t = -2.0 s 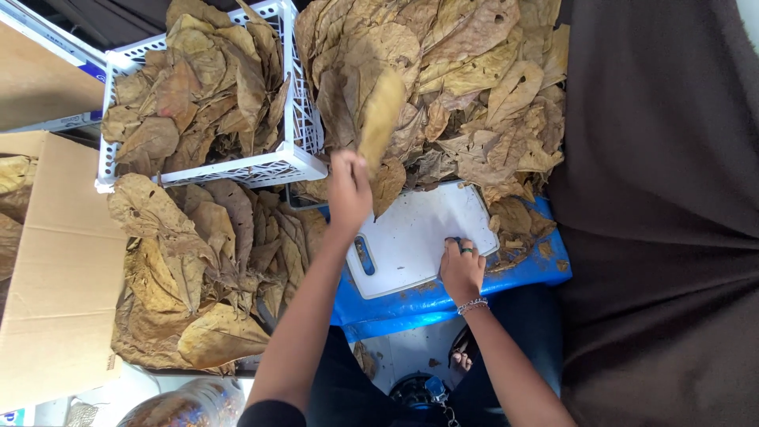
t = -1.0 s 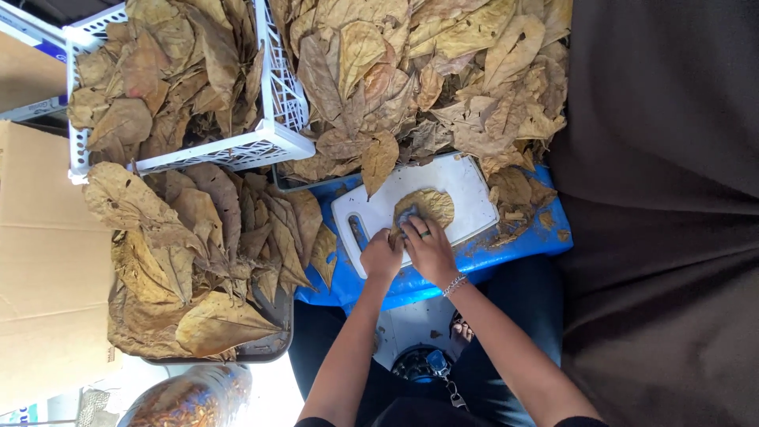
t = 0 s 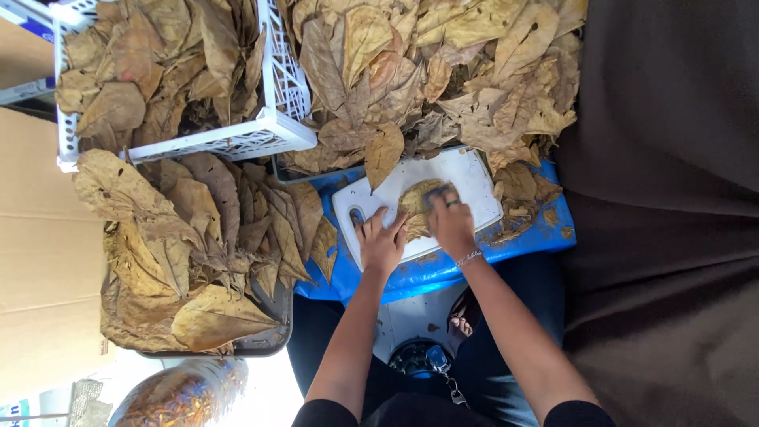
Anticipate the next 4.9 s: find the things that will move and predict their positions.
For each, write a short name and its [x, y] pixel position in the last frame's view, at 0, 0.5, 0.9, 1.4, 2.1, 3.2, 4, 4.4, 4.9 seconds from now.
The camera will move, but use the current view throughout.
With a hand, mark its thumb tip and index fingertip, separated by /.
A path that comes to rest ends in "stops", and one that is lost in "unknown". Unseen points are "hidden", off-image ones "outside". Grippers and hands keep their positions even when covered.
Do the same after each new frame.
small blue-gray wiping cloth: [434, 197] [419, 210] [418, 211] [425, 204] [412, 205] [430, 191] [424, 202] [411, 218] [428, 205]
right hand: [433, 211]/[430, 198] [405, 224]/[419, 193] [417, 222]/[411, 211] [417, 215]/[414, 208] [409, 218]/[410, 212] [422, 204]/[424, 196] [420, 212]/[421, 206] [410, 227]/[410, 218] [424, 215]/[426, 208]

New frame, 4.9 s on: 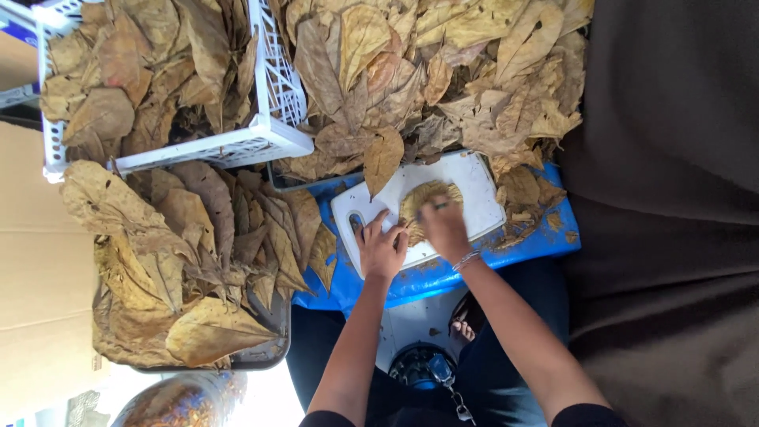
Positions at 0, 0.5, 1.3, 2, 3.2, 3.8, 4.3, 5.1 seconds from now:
small blue-gray wiping cloth: [427, 209] [440, 208] [415, 202] [433, 192] [429, 212] [441, 209] [433, 202] [443, 202]
right hand: [423, 218]/[425, 211] [433, 217]/[436, 211] [410, 217]/[409, 208] [425, 201]/[428, 194] [424, 221]/[424, 213] [440, 210]/[443, 203] [430, 207]/[433, 199] [440, 203]/[444, 200]

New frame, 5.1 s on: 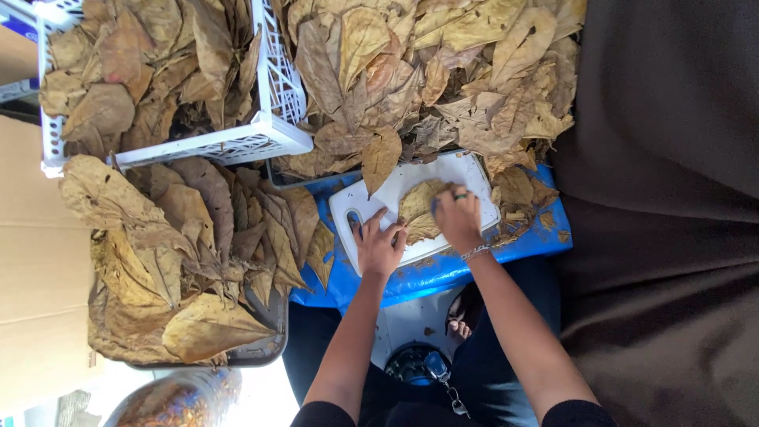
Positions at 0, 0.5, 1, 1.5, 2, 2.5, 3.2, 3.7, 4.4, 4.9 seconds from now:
small blue-gray wiping cloth: [440, 203] [461, 289] [464, 289] [452, 290] [426, 220] [441, 208] [409, 215] [410, 211] [424, 205] [414, 206]
left hand: [405, 228]/[400, 230] [422, 244]/[402, 223] [404, 232]/[398, 231] [410, 230]/[399, 220] stops
right hand: [437, 204]/[441, 200] [460, 282]/[460, 275] [465, 282]/[465, 275] [452, 281]/[452, 278] [420, 228]/[421, 220] [439, 210]/[441, 204] [405, 223]/[405, 215] [406, 224]/[404, 213] [423, 206]/[423, 200] [411, 218]/[407, 206]

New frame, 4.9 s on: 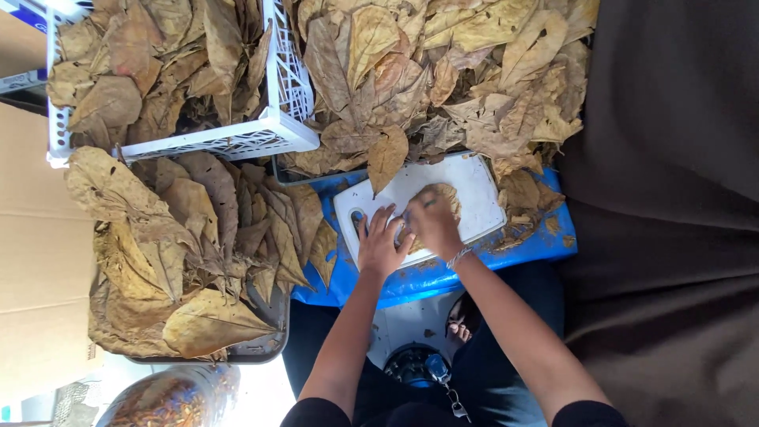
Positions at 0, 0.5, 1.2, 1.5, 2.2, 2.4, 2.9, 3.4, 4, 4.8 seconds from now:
small blue-gray wiping cloth: [416, 206] [409, 214] [437, 200] [429, 205] [422, 221] [435, 216] [440, 221] [432, 199] [460, 199] [452, 204]
right hand: [413, 218]/[410, 206] [408, 223]/[406, 212] [436, 204]/[438, 193] [432, 210]/[433, 202] [423, 223]/[422, 217] [434, 217]/[435, 211] [439, 220]/[442, 214] [430, 196]/[435, 189] [460, 195]/[463, 191] [449, 207]/[455, 202]

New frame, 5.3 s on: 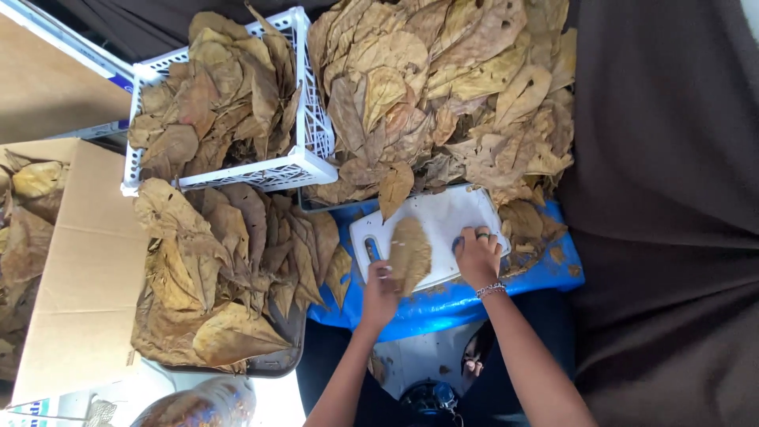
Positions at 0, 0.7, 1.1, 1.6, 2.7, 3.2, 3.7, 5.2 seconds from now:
broad tan dried leaf: [409, 254] [197, 226] [203, 231] [207, 242] stops
small yellow-brown dried leaf: [383, 95] [383, 95] [383, 95] [383, 95] [383, 95] [404, 106] [432, 255] [436, 254]
small blue-gray wiping cloth: [460, 244] [461, 243] [460, 242] [456, 234] [452, 235] [453, 235] [460, 245] [460, 274]
left hand: [389, 277]/[385, 264] [207, 265]/[177, 266] [213, 263]/[174, 263] [380, 276]/[381, 267] [380, 137]/[373, 129] [385, 141]/[385, 141] [421, 280]/[419, 280] [423, 265]/[414, 266]
right hand: [460, 243]/[465, 238] [462, 239]/[464, 237] [461, 240]/[465, 237] [455, 235]/[460, 230] [451, 238]/[456, 228] [452, 237]/[457, 227] [450, 242]/[455, 232] [455, 267]/[458, 268]

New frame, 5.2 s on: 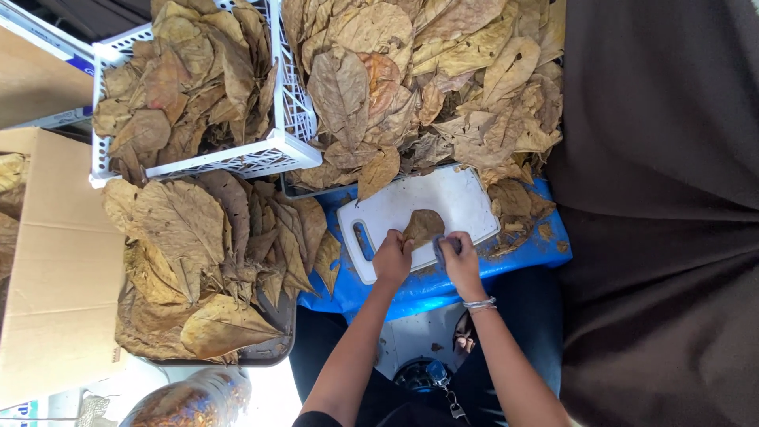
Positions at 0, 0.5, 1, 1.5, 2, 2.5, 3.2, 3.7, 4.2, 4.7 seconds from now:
small yellow-brown dried leaf: [422, 228] [417, 222] [428, 216] [426, 217] [426, 215] [428, 215] [430, 220] [427, 218] [430, 213] [433, 214]
small blue-gray wiping cloth: [447, 247] [427, 229] [424, 224] [423, 227] [411, 226] [428, 212] [412, 228] [417, 235] [424, 222] [435, 210]
left hand: [410, 240]/[402, 241] [405, 246]/[404, 233] [410, 246]/[411, 244] [416, 247]/[405, 254] [413, 244]/[405, 253] [417, 249]/[405, 255] [416, 249]/[404, 256] [416, 248]/[403, 255] [416, 248]/[408, 251] [414, 245]/[414, 246]
right hand: [441, 240]/[444, 241] [423, 230]/[430, 225] [420, 223]/[426, 218] [421, 228]/[425, 221] [406, 233]/[407, 223] [429, 228]/[417, 210] [408, 239]/[401, 234] [413, 242]/[406, 238] [421, 229]/[413, 221] [433, 217]/[430, 214]

